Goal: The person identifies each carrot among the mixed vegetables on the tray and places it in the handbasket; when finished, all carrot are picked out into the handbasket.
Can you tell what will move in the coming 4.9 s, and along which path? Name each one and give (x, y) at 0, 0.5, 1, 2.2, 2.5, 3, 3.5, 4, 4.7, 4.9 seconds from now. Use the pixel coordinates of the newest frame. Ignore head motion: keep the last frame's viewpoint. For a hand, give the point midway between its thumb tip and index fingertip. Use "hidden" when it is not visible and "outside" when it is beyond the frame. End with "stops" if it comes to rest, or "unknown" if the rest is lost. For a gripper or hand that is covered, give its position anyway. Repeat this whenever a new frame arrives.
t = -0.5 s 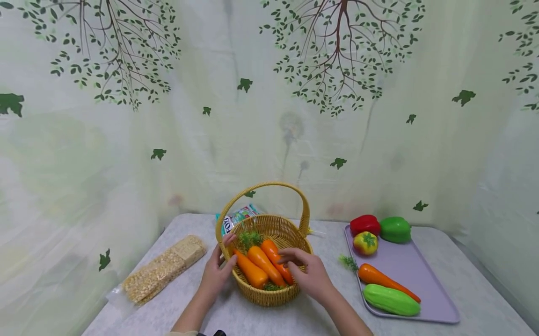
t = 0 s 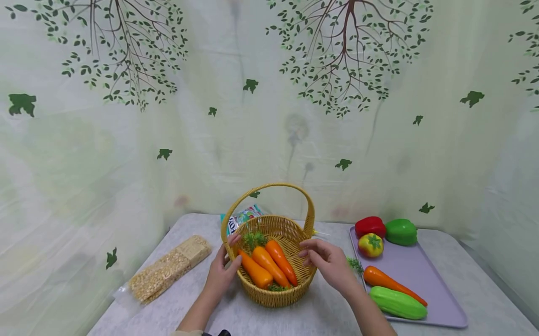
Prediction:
orange carrot with green leafy top: (390, 284) (390, 284) (390, 284) (390, 284) (390, 284) (388, 280) (386, 273) (379, 267) (368, 263) (364, 262)
right hand: (295, 249) (325, 241) (340, 244) (353, 263) (357, 268) (369, 273) (368, 265) (364, 260) (354, 258) (351, 258)

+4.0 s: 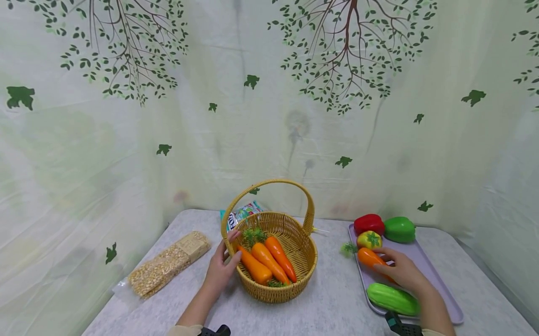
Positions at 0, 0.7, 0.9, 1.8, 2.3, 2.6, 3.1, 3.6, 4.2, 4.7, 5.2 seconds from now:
orange carrot with green leafy top: (378, 264) (368, 260) (364, 260) (346, 258) (342, 255) (336, 251) (323, 252) (314, 247) (298, 235) (288, 237) (286, 243)
right hand: (363, 257) (353, 255) (350, 255) (332, 252) (328, 249) (324, 247) (314, 248) (309, 245) (291, 235) (279, 235) (277, 238)

